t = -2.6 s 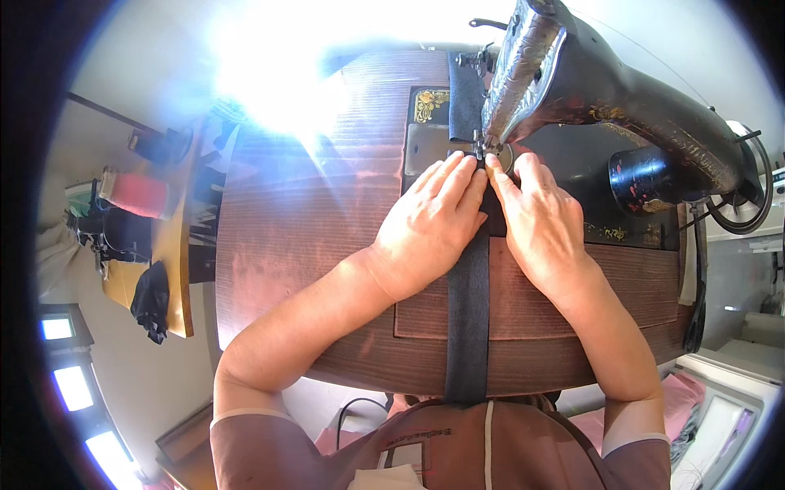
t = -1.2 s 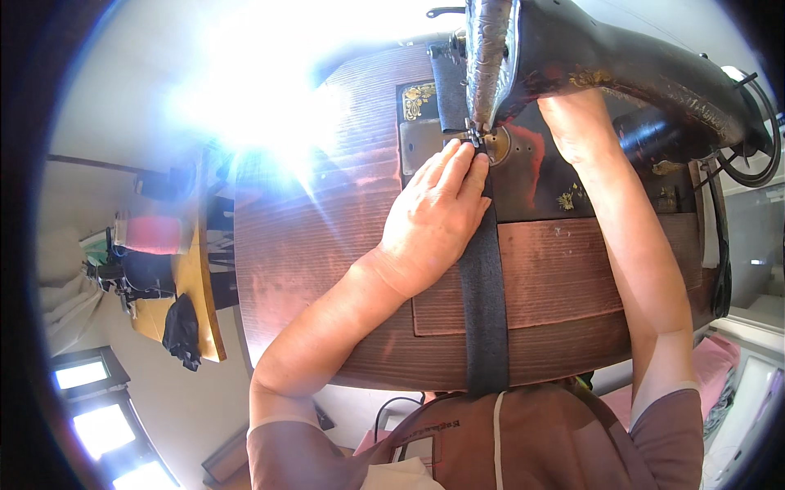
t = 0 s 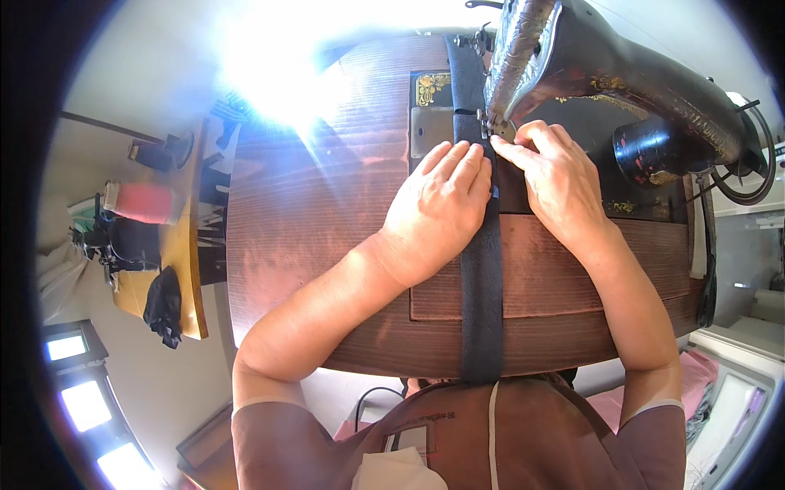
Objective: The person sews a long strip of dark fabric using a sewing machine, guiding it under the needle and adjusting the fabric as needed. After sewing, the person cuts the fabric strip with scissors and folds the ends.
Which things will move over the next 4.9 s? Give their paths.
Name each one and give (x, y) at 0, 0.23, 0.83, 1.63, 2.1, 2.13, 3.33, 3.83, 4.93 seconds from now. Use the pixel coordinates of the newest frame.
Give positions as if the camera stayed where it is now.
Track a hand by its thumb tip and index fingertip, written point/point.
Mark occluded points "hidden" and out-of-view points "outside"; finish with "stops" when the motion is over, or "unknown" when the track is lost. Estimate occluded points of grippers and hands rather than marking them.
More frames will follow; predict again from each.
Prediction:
long dark fabric strip: (482, 245) (481, 242) (480, 238) (482, 269) (478, 291) (478, 292) (477, 282) (474, 281) (479, 232)
left hand: (474, 195)/(488, 161) (476, 190)/(487, 156) (477, 180)/(488, 147) (467, 303)/(482, 269) (453, 371)/(480, 359) (454, 369)/(480, 359) (475, 321)/(476, 255) (466, 321)/(465, 260) (468, 329)/(471, 262)
right hand: (524, 159)/(501, 144) (533, 161)/(504, 147) (527, 157)/(499, 146) (522, 278)/(504, 260) (514, 354)/(508, 349) (512, 356)/(507, 352) (485, 371)/(482, 365) (487, 374)/(479, 366) (529, 58)/(509, 46)

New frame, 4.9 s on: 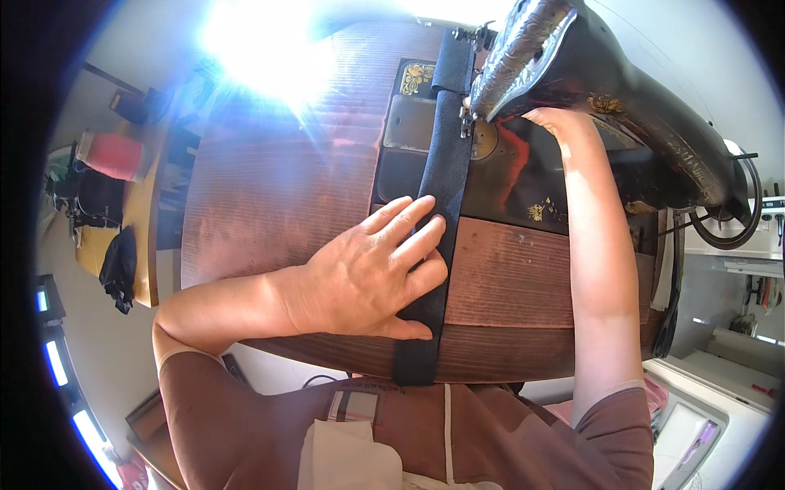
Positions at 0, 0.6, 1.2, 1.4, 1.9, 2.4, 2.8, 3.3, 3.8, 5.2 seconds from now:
left hand: (418, 329)/(429, 262) (415, 327)/(427, 257) (423, 323)/(432, 245) (422, 318)/(430, 239) (421, 310)/(429, 232) (426, 302)/(440, 218) (429, 294)/(436, 210) (431, 278)/(430, 231) (426, 267)/(436, 219) (431, 243)/(443, 191)
right hand: (524, 68)/(506, 53) (510, 69)/(496, 62) (502, 73)/(490, 68) (501, 74)/(490, 67) (500, 75)/(491, 66) (498, 77)/(492, 67) (497, 78)/(492, 67) (493, 81)/(490, 67) (487, 95)/(487, 76) (484, 86)/(482, 68)

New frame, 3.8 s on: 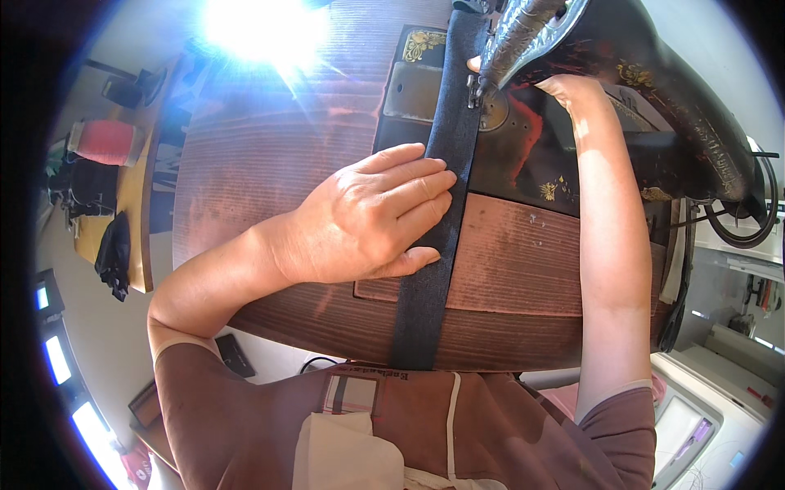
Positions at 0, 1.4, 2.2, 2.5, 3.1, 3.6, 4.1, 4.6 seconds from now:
long dark fabric strip: (451, 198) (444, 195) (443, 208) (445, 204) (449, 198) (448, 183) (441, 208) (438, 205)
left hand: (430, 246)/(441, 194) (435, 219)/(450, 163) (428, 228)/(452, 181) (427, 222)/(454, 172) (431, 209)/(461, 162) (431, 195)/(466, 147) (438, 180)/(466, 143) (437, 175)/(457, 156)
right hand: (498, 67)/(498, 48) (495, 58)/(493, 40) (493, 52)/(490, 34) (491, 50)/(488, 32) (491, 46)/(487, 29) stops

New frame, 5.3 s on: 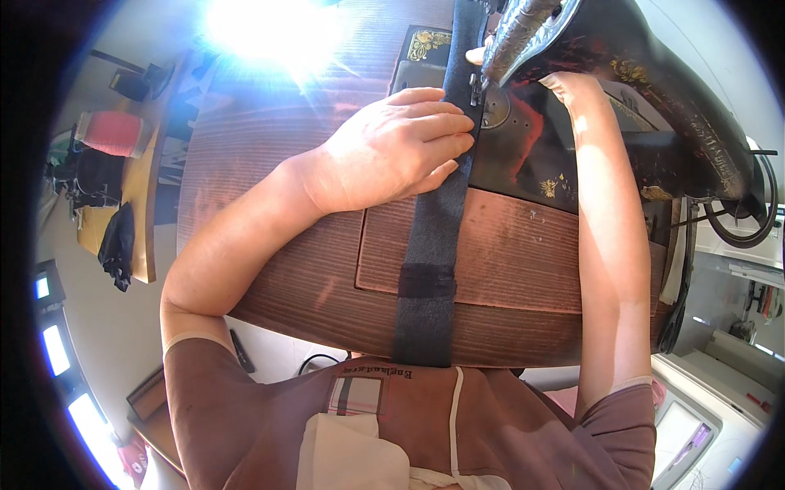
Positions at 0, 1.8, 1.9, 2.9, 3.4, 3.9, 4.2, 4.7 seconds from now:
long dark fabric strip: (445, 200) (464, 184) (465, 184) (455, 195) (440, 234) (443, 240) (443, 235) (444, 231)
left hand: (443, 164)/(472, 138) (459, 133)/(480, 115) (460, 133)/(481, 114) (459, 124)/(474, 110) (416, 244)/(424, 202) (449, 242)/(428, 183) (430, 257)/(434, 214) (414, 273)/(435, 242)
right hand: (486, 46)/(485, 30) (500, 33)/(504, 41) (509, 30)/(510, 40) (485, 228)/(499, 222) (413, 327)/(430, 297) (403, 395)/(425, 389) (471, 293)/(472, 272) (457, 301)/(454, 278)

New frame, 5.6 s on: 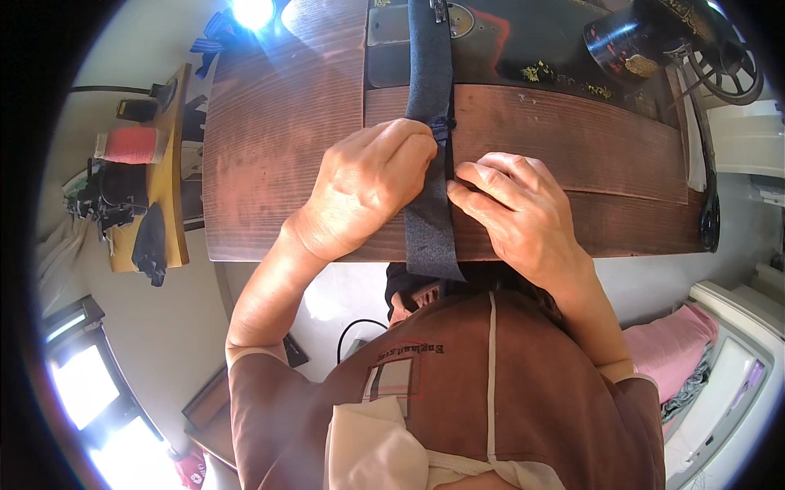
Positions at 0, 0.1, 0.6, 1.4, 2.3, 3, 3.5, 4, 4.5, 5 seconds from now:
long dark fabric strip: (439, 137) (441, 140) (441, 133) (437, 107) (432, 108) (444, 112) (443, 112) (441, 108) (438, 99) (437, 85)
left hand: (411, 160)/(423, 152) (417, 159)/(427, 150) (427, 176)/(440, 153) (434, 189)/(449, 160) (424, 189)/(433, 167) (426, 186)/(437, 158) (424, 183)/(436, 152) (424, 172)/(436, 145) (421, 168)/(432, 140) (428, 155)/(433, 134)
right hand: (478, 205)/(461, 190) (476, 207)/(463, 191) (474, 214)/(462, 194) (477, 226)/(465, 209) (748, 149)/(755, 124) (446, 15)/outside outside outside outside outside

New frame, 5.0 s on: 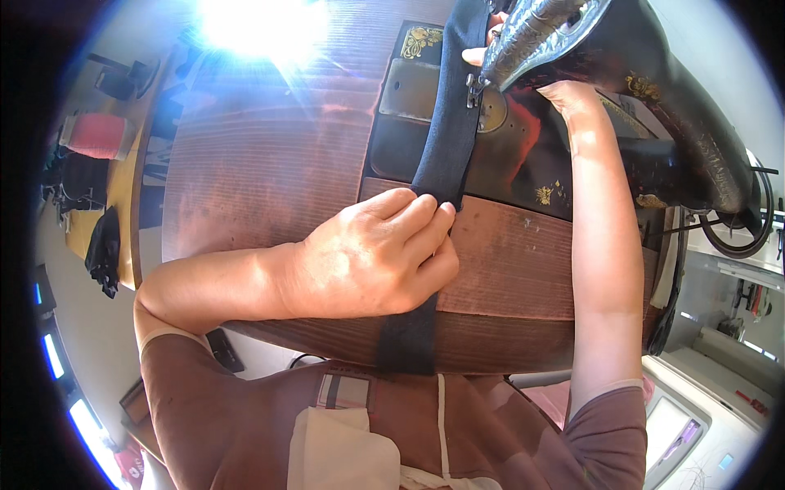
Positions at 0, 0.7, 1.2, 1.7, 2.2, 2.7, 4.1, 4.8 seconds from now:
long dark fabric strip: (442, 184) (442, 173) (448, 160) (450, 146) (453, 133) (438, 238) (439, 215) (432, 207)
left hand: (412, 259)/(423, 241) (417, 243)/(431, 224) (424, 228)/(438, 210) (419, 226)/(439, 204) (428, 213)/(446, 190) (428, 200)/(454, 171) (437, 169)/(470, 139) (433, 162)/(466, 131)
right hand: (542, 31)/(499, 15) (492, 36)/(488, 27) (497, 34)/(493, 33) (492, 33)/(492, 40) (481, 52)/(497, 43) (523, 22)/(495, 25) (525, 16)/(499, 20) (481, 43)/(492, 32)

